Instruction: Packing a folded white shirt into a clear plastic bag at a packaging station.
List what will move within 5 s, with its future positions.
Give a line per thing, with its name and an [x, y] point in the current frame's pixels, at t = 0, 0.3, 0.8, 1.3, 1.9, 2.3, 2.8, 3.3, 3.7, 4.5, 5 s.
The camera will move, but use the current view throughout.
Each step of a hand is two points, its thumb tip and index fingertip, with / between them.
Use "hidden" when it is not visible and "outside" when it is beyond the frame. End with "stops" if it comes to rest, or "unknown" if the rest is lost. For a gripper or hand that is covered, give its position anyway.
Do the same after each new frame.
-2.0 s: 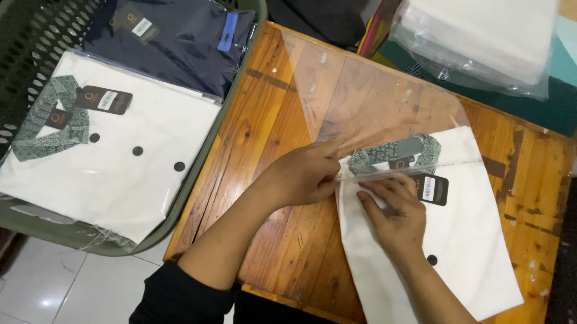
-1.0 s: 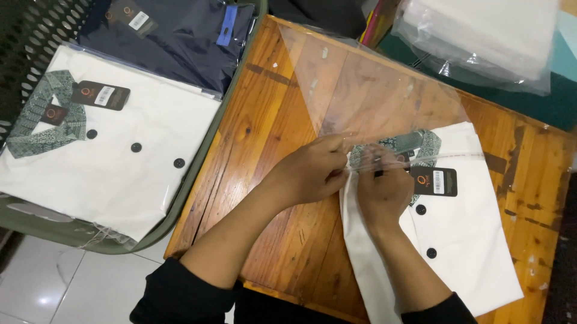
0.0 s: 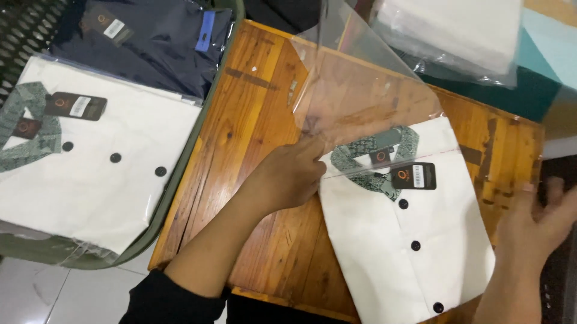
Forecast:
folded white shirt with green patterned collar: [406, 225] [409, 227] [407, 230] [409, 232] [422, 232] [420, 229] [405, 215] [400, 218] stops
clear plastic bag: [361, 99] [377, 97] [379, 106] [388, 112] [385, 113] [396, 107] [392, 94] [375, 100] [375, 104] stops
left hand: [309, 172]/[303, 178] [298, 178]/[304, 187] [314, 172]/[307, 164] [318, 189]/[315, 179] [315, 183]/[309, 172] [313, 180]/[308, 171] [314, 174]/[303, 164] [294, 157]/[298, 158] [298, 159]/[302, 167] [298, 158]/[304, 164] [305, 154]/[304, 174]
right hand: [533, 190]/[548, 178] [492, 166]/[495, 154] [462, 137]/[460, 132] [470, 151]/[468, 142] [323, 246]/[321, 201] [334, 248]/[338, 199] [324, 236]/[327, 189] [325, 247]/[325, 195] [313, 233]/[320, 187] [312, 232]/[309, 182] [337, 231]/[339, 222]

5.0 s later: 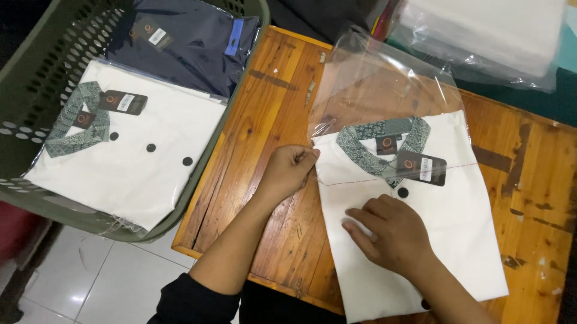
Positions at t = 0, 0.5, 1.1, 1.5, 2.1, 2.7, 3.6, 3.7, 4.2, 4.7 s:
folded white shirt with green patterned collar: [408, 216] [410, 218] [406, 217] [409, 220] [422, 254] [384, 249] [380, 245] [380, 243] [384, 253] [395, 228]
clear plastic bag: [389, 108] [392, 108] [393, 108] [400, 118] [425, 155] [420, 165] [416, 158] [415, 156] [417, 163] [421, 153]
left hand: [317, 151]/[315, 170] [317, 153]/[306, 172] [319, 169]/[315, 180] [318, 175]/[316, 174] [338, 203]/[328, 213] [324, 192]/[320, 198] [322, 172]/[320, 168] [321, 172]/[318, 169] [320, 202]/[316, 191] [327, 182]/[322, 174]
right hand: [344, 226]/[346, 217] [322, 201]/[339, 161] [492, 159]/[488, 155] [483, 157]/[484, 155] [501, 221]/[493, 216] [476, 246]/[463, 239] [474, 237]/[468, 231] [473, 241]/[464, 238] [479, 253]/[471, 250] [493, 228]/[482, 227]

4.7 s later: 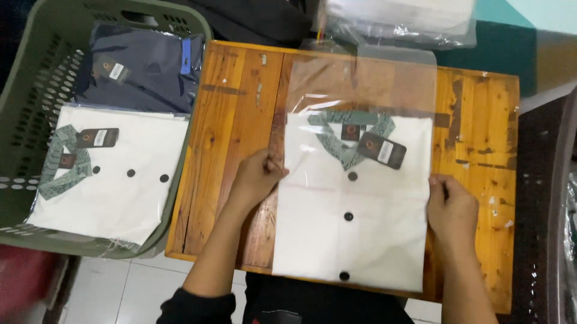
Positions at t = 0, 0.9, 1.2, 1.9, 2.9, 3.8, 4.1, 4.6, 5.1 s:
folded white shirt with green patterned collar: [352, 198] [354, 205] [357, 208] [356, 202] [363, 213] [364, 210] [358, 197] [355, 208] [352, 188]
clear plastic bag: [359, 128] [357, 134] [357, 134] [357, 134] [356, 145] [362, 149] [359, 147] [358, 154] [353, 151]
left hand: [285, 170]/[280, 164] [295, 236]/[275, 239] [308, 255]/[289, 225] [321, 262]/[327, 254] [303, 207]/[312, 186] [294, 213]/[328, 191] [309, 209]/[329, 192] [312, 207]/[336, 195] [309, 207]/[327, 192]
right hand: [436, 181]/[430, 181] [415, 243]/[429, 241] [411, 263]/[418, 245] [367, 273]/[366, 247] [405, 297]/[391, 270] [403, 289]/[392, 264] [402, 257]/[379, 240] [351, 307]/[336, 249] [351, 256]/[326, 218]

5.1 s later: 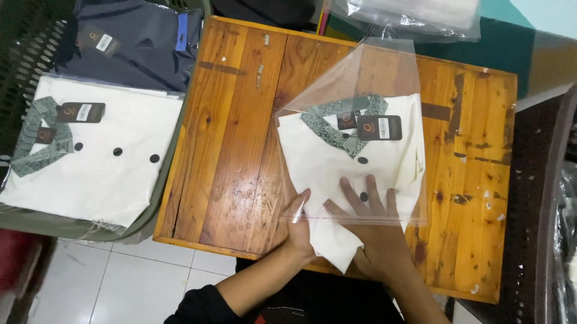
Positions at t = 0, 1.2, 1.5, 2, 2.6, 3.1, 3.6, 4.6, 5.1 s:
folded white shirt with green patterned collar: [355, 173] [352, 153] [352, 132] [349, 137] [352, 131] [349, 117] [347, 148] [354, 143] [349, 156]
clear plastic bag: [356, 137] [352, 137] [351, 125] [349, 128] [351, 132] [350, 132] [348, 162] [354, 153] [346, 165]
left hand: [310, 191]/[328, 177] [301, 182]/[326, 171] [299, 187]/[330, 180] [300, 186]/[325, 168] [302, 190]/[326, 201] [306, 189]/[333, 195] [318, 228]/[297, 235] [303, 242]/[302, 233] [287, 271]/[291, 234]
right hand: [350, 243]/[327, 203] [361, 206]/[344, 191] [355, 180]/[340, 160] [345, 224]/[330, 190] [315, 202]/[313, 168] [308, 173]/[296, 140] [352, 225]/[380, 191] [329, 228]/[327, 204] [346, 238]/[346, 203]

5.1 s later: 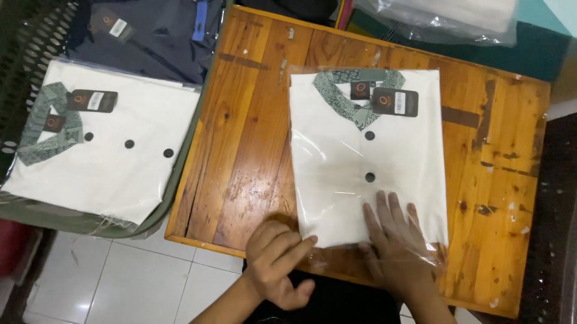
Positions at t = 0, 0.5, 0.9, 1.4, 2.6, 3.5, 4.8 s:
folded white shirt with green patterned collar: [368, 157] [397, 154] [360, 185] [361, 184] [370, 186] [375, 178] [369, 177]
clear plastic bag: [369, 167] [401, 166] [370, 189] [369, 188] [377, 189] [382, 180] [379, 182]
left hand: [312, 278]/[314, 238] [330, 145]/[335, 107] [353, 145]/[349, 149] [455, 137]/[451, 149] [353, 102]/[349, 102] [357, 131]/[367, 99] [356, 122]/[349, 100]
right hand: [361, 242]/[363, 206] [415, 230]/[425, 179] [408, 255]/[395, 229] [423, 275]/[412, 251] [467, 215]/[468, 183] [461, 168]/[449, 133] [468, 207]/[470, 197]

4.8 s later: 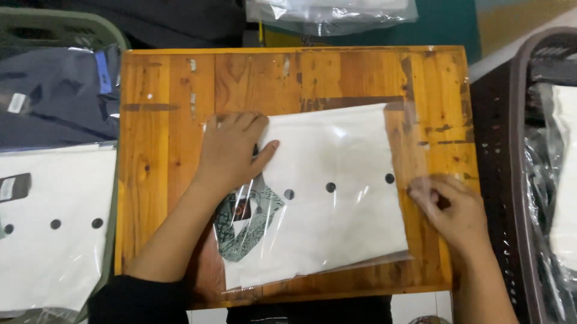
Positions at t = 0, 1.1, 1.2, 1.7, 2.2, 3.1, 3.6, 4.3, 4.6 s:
folded white shirt with green patterned collar: [308, 191] [321, 199] [317, 198] [321, 195] [326, 197] [329, 199] [324, 197] [326, 201] [329, 194]
clear plastic bag: [319, 193] [331, 199] [328, 198] [331, 196] [329, 196] [336, 199] [329, 196] [329, 200] [333, 189]
left hand: [277, 140]/[267, 118] [390, 96]/[369, 103] [376, 105]/[373, 117] [390, 116]/[375, 116] [388, 84]/[370, 99] [265, 165]/[258, 127] [272, 178]/[268, 136] [297, 252]/[275, 204] [275, 235]/[273, 228]
right hand: [413, 194]/[413, 183] [427, 260]/[417, 255] [426, 264]/[416, 260] [423, 258]/[418, 264] [438, 250]/[431, 245] [379, 163]/[376, 130] [359, 153]/[354, 121] [355, 234]/[367, 189] [379, 191]/[388, 136]

